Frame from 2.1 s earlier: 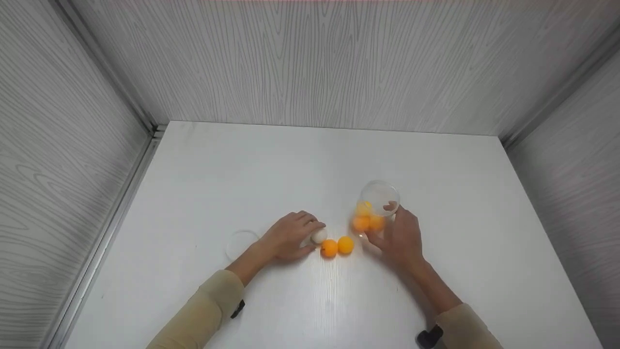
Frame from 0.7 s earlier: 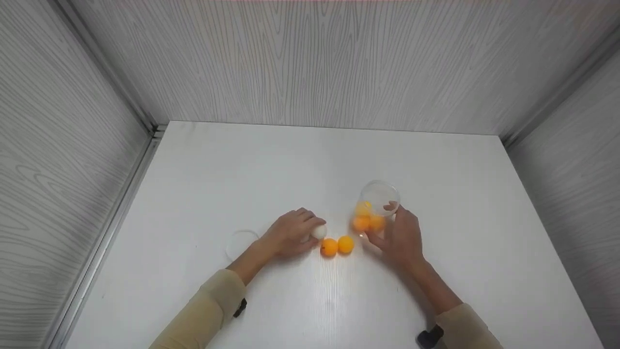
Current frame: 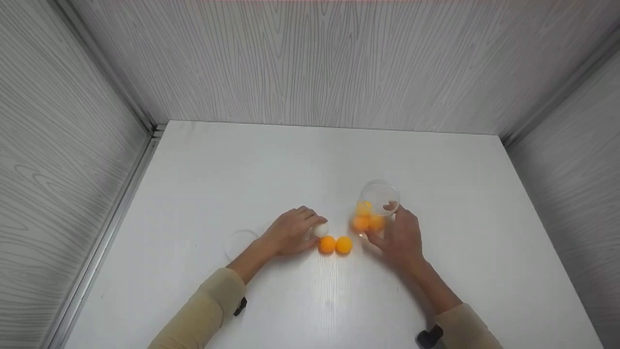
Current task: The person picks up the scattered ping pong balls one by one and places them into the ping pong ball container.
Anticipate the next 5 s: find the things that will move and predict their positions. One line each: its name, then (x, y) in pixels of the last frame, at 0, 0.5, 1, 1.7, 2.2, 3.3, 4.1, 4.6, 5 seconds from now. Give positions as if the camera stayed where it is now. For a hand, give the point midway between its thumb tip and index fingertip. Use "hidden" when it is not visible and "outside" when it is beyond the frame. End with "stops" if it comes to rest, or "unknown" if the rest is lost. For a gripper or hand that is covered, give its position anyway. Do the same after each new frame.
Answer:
white ping pong ball: (321, 230) (321, 229) (322, 224) (336, 216) (344, 213) (346, 212) (353, 208) (366, 205) (376, 202)
left hand: (319, 225) (319, 224) (321, 220) (335, 213) (342, 210) (345, 209) (351, 206) (364, 201) (373, 199)

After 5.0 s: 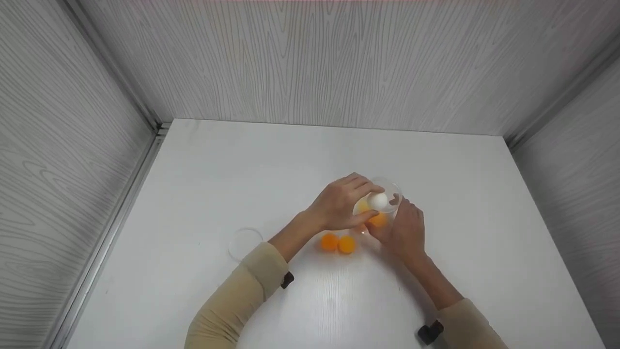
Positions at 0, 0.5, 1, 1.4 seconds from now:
white ping pong ball: (379, 202) (383, 193) (385, 190) hidden
left hand: (376, 198) (381, 190) stops

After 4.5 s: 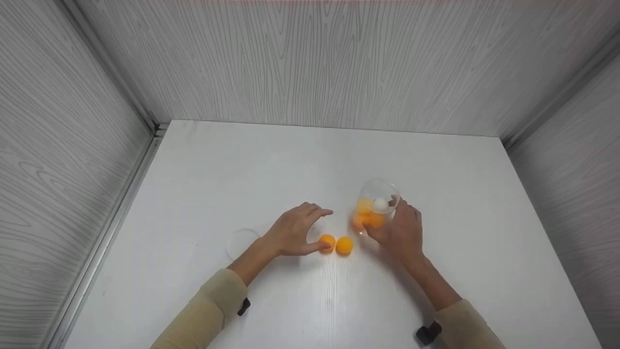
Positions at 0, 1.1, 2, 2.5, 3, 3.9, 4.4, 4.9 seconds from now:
orange ping pong ball: (326, 243) (326, 243) (327, 243) (326, 242) (327, 237) (336, 221) (342, 215) (351, 210)
left hand: (327, 224) (327, 235) (328, 237) (326, 237) (327, 233) (335, 217) (342, 211) (349, 207)

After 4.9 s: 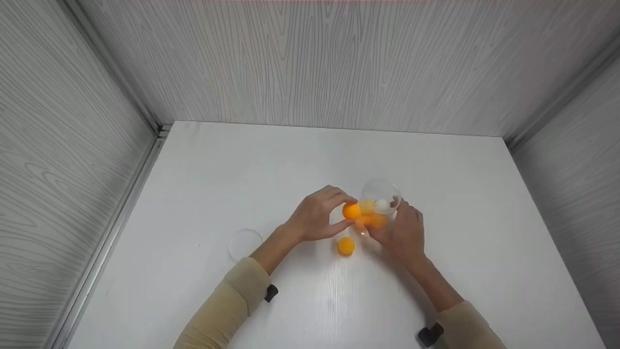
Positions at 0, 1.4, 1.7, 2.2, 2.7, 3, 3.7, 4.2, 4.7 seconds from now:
orange ping pong ball: (352, 210) (381, 199) (385, 194) (386, 193) (383, 197) (372, 218) stops
left hand: (350, 207) (379, 195) (382, 190) (384, 189) (383, 188) (383, 189) (378, 191) (371, 193) (361, 198)

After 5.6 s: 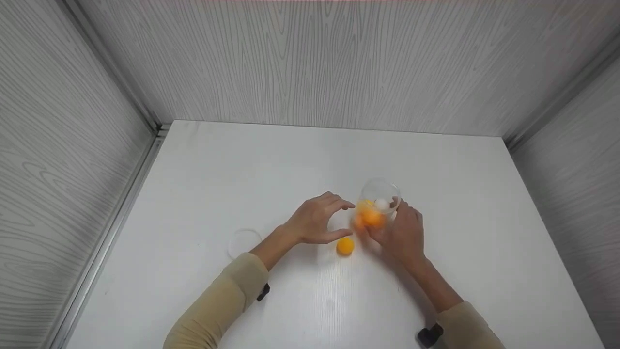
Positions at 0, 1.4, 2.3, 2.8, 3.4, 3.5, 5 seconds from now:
yellow-orange ping pong ball: (345, 246) (345, 246) (345, 247) (344, 247) (346, 241) (348, 238) (356, 208)
left hand: (349, 215) (346, 235) (346, 241) (343, 242) (346, 236) (348, 234) (355, 205)

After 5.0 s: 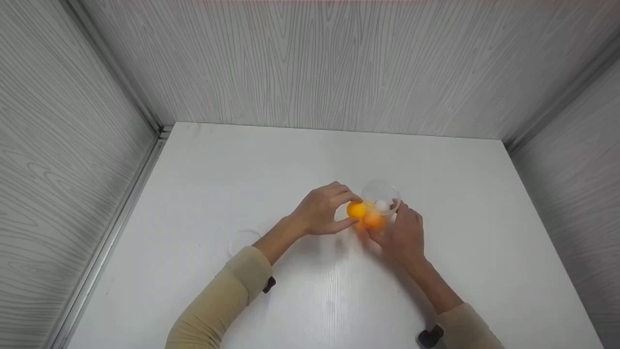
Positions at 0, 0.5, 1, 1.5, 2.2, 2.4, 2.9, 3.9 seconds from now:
yellow-orange ping pong ball: (356, 209) (366, 205) (375, 199) (381, 196) (382, 193) (382, 192) (370, 201) (370, 201)
left hand: (355, 207) (364, 202) (374, 196) (380, 193) (379, 188) (380, 188) (378, 188) (354, 194)

